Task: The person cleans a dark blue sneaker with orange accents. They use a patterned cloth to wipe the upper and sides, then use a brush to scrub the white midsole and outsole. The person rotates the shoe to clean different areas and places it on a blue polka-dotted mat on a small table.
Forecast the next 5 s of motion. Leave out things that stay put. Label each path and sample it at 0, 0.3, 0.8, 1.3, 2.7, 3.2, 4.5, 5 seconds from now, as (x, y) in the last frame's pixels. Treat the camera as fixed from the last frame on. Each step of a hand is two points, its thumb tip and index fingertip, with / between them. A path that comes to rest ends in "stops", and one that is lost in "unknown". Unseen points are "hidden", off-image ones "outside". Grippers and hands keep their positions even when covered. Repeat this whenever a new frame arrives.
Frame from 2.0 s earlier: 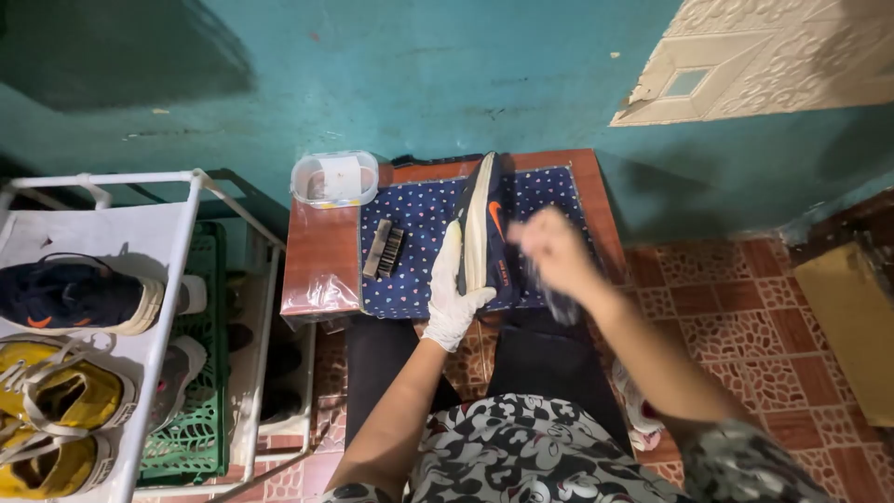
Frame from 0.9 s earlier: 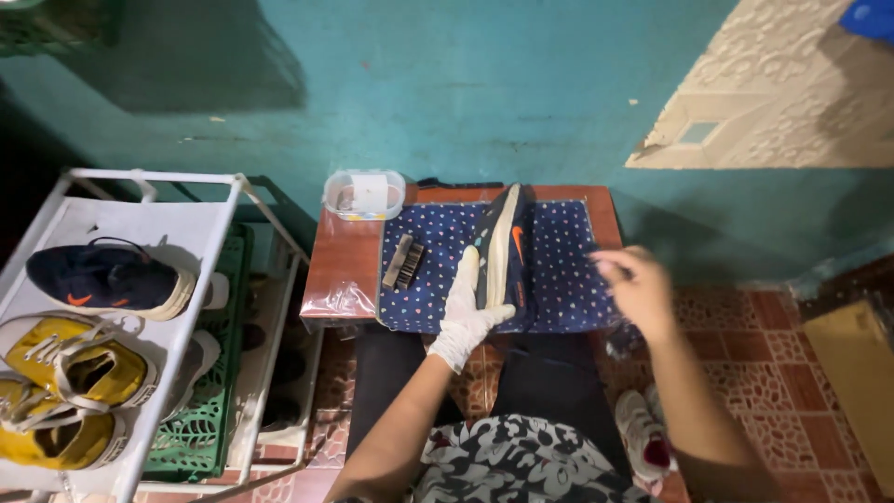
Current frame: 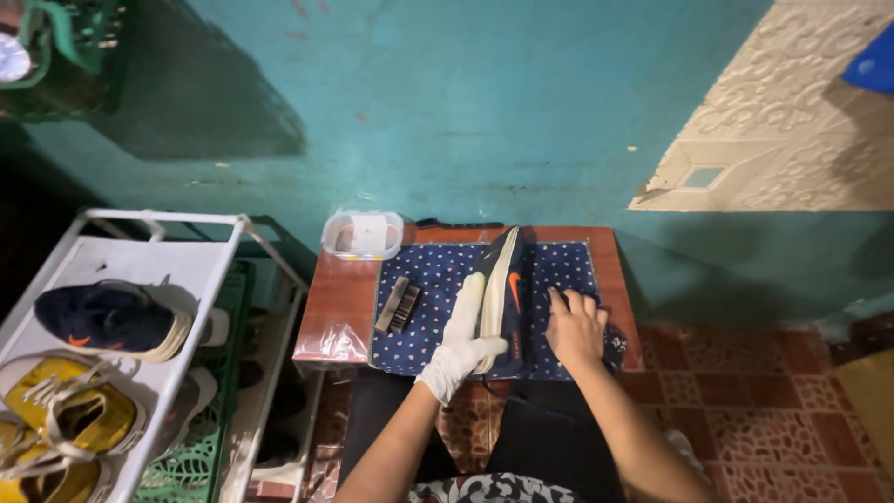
dark patterned cloth: (608, 340) (607, 339) (607, 339) (604, 341) (559, 415) (521, 394) (528, 381) (551, 396)
left hand: (504, 344)/(473, 274) (496, 339)/(468, 283) (502, 336)/(479, 279) (504, 334)/(479, 276) (477, 311)/(473, 282) (500, 374)/(465, 289) (503, 385)/(467, 291) (504, 383)/(467, 286)
right hand: (553, 314)/(550, 289) (551, 315)/(547, 292) (551, 313)/(547, 290) (549, 314)/(545, 290) (515, 356)/(498, 358) (502, 340)/(483, 332) (502, 316)/(485, 307) (548, 342)/(518, 322)

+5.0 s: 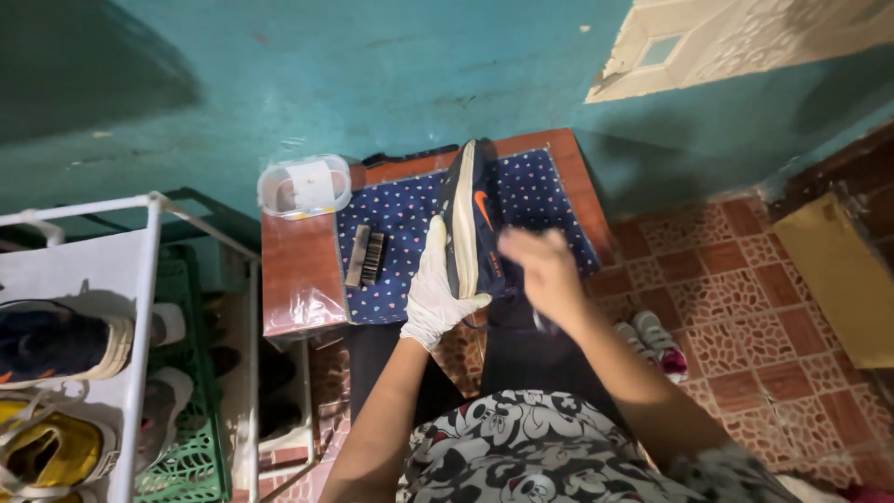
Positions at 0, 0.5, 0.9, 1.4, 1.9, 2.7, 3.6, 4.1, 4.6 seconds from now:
dark blue sneaker with orange swoosh: (471, 218) (475, 215) (472, 214) (474, 210) (473, 218) (469, 224) (473, 217) (435, 207) (449, 228)
dark patterned cloth: (539, 310) (517, 306) (511, 277) (571, 316) (531, 333) (525, 358) (532, 337) (549, 288) (554, 290)
left hand: (491, 309)/(434, 219) (496, 303)/(465, 232) (499, 300)/(459, 232) (496, 297)/(461, 224) (480, 306)/(461, 230) (472, 312)/(436, 218) (471, 305)/(456, 230) (458, 285)/(405, 228) (437, 252)/(419, 231)
right hand: (527, 259)/(494, 245) (517, 277)/(485, 264) (495, 229)/(465, 202) (537, 269)/(505, 259) (507, 295)/(496, 283) (507, 315)/(480, 298) (520, 291)/(484, 275) (541, 238)/(521, 217) (545, 241)/(533, 219)

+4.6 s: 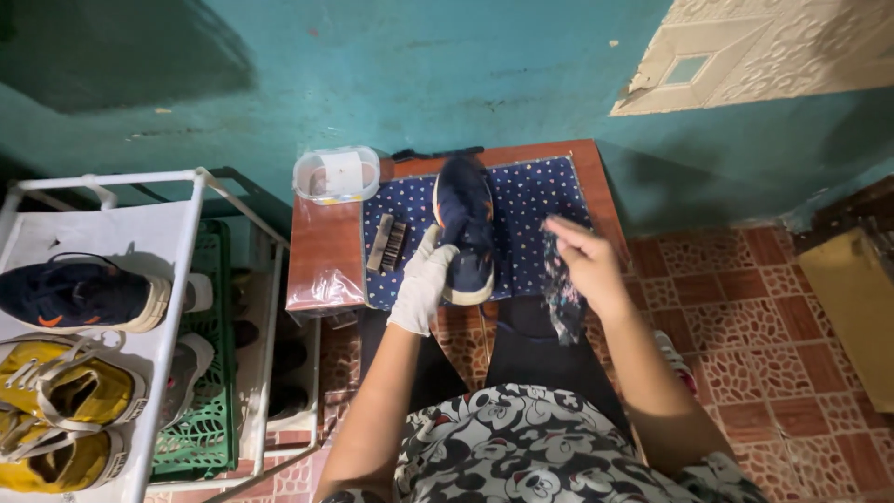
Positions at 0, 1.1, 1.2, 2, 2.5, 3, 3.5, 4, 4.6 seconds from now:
dark patterned cloth: (562, 291) (505, 305) (484, 281) (497, 268) (534, 296) (499, 283) (481, 260) (496, 315) (495, 312)
left hand: (452, 248)/(436, 228) (464, 249)/(459, 247) (457, 241)/(465, 248) (465, 250)/(448, 240) (485, 291)/(431, 210) (467, 262)/(439, 223) (448, 258)/(445, 245) (441, 255)/(430, 233) (428, 265)/(422, 252)
right hand: (557, 243)/(547, 221) (488, 235)/(471, 239) (479, 258)/(461, 255) (493, 229)/(464, 209) (530, 264)/(508, 254) (505, 259)/(481, 238) (485, 279)/(465, 266) (493, 284)/(464, 269) (476, 263)/(452, 253)

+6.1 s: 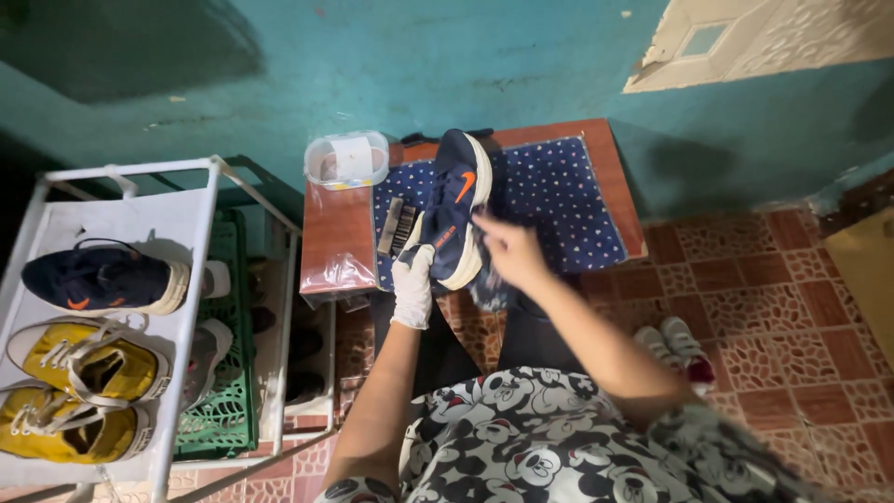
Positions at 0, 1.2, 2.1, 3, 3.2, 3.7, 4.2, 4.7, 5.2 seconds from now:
dark blue sneaker with orange swoosh: (457, 207) (459, 203) (455, 205) (458, 201) (456, 199) (454, 200) (453, 198) (465, 199) (477, 199)
dark patterned cloth: (490, 279) (526, 337) (493, 181) (476, 254) (473, 268) (506, 289) (475, 277) (582, 307) (592, 286)
left hand: (433, 245)/(423, 227) (436, 238)/(426, 224) (435, 236)/(425, 219) (428, 239)/(422, 225) (426, 229)/(418, 214) (427, 232)/(423, 223) (431, 233)/(422, 221) (471, 280)/(452, 228) (477, 259)/(476, 238)
right hand: (487, 243)/(469, 222) (497, 313)/(473, 320) (488, 155)/(470, 136) (488, 266)/(457, 248) (484, 294)/(451, 286) (512, 269)/(475, 260) (466, 305)/(437, 292) (579, 275)/(544, 262) (588, 254)/(571, 234)

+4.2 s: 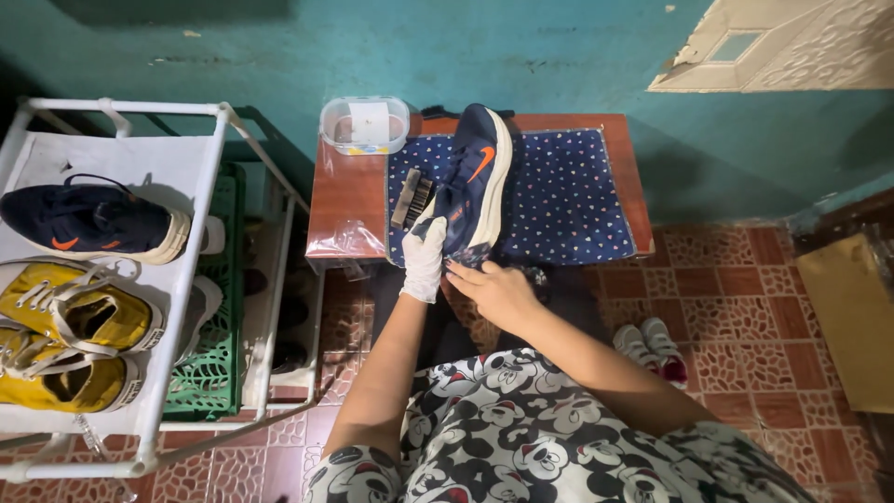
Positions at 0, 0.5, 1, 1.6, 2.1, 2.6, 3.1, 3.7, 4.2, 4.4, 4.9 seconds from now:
dark blue sneaker with orange swoosh: (474, 182) (489, 183) (500, 184) (489, 169) (502, 170) (515, 147) (515, 155) (499, 157) (480, 202) (460, 205) (469, 203)
dark patterned cloth: (489, 264) (594, 303) (606, 283) (549, 230) (573, 234) (539, 158) (562, 153) (547, 196) (512, 194) (509, 204) (442, 252)
left hand: (447, 215)/(438, 202) (486, 267)/(471, 212) (494, 245)/(495, 224) (502, 230)/(481, 200) (516, 224)/(486, 200) (512, 163)/(525, 168) (497, 150)/(513, 151) (469, 154)/(489, 155) (445, 206)/(467, 208) (421, 216)/(445, 223) (438, 227)/(452, 239)
right hand: (477, 291)/(449, 276) (595, 271)/(559, 255) (605, 251)/(590, 230) (564, 230)/(548, 201) (589, 231)/(567, 220) (515, 187)/(527, 169) (578, 124)/(567, 162) (581, 153)/(577, 173) (521, 167)/(515, 184) (528, 168)/(519, 183) (449, 262)/(436, 249)

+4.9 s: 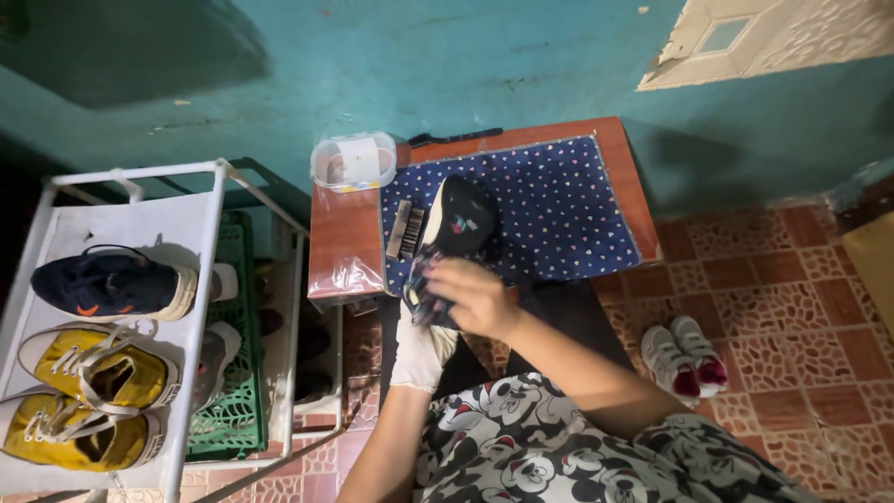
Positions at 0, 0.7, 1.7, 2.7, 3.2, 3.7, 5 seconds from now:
dark blue sneaker with orange swoosh: (454, 238) (454, 261) (480, 215) (542, 226) (542, 216) (540, 216) (532, 211)
dark patterned cloth: (430, 291) (478, 233) (489, 182) (543, 155) (577, 245) (520, 131) (554, 289)
left hand: (424, 266)/(443, 273) (441, 260)/(441, 283) (531, 289)/(449, 217) (544, 313)/(544, 225) (545, 302)/(522, 255) (558, 297)/(525, 252) (545, 290)/(514, 258)
right hand: (438, 300)/(424, 289) (484, 221)/(484, 210) (495, 201)/(495, 202) (544, 153)/(547, 139) (585, 233)/(585, 251) (519, 128)/(521, 123) (560, 300)/(562, 301)

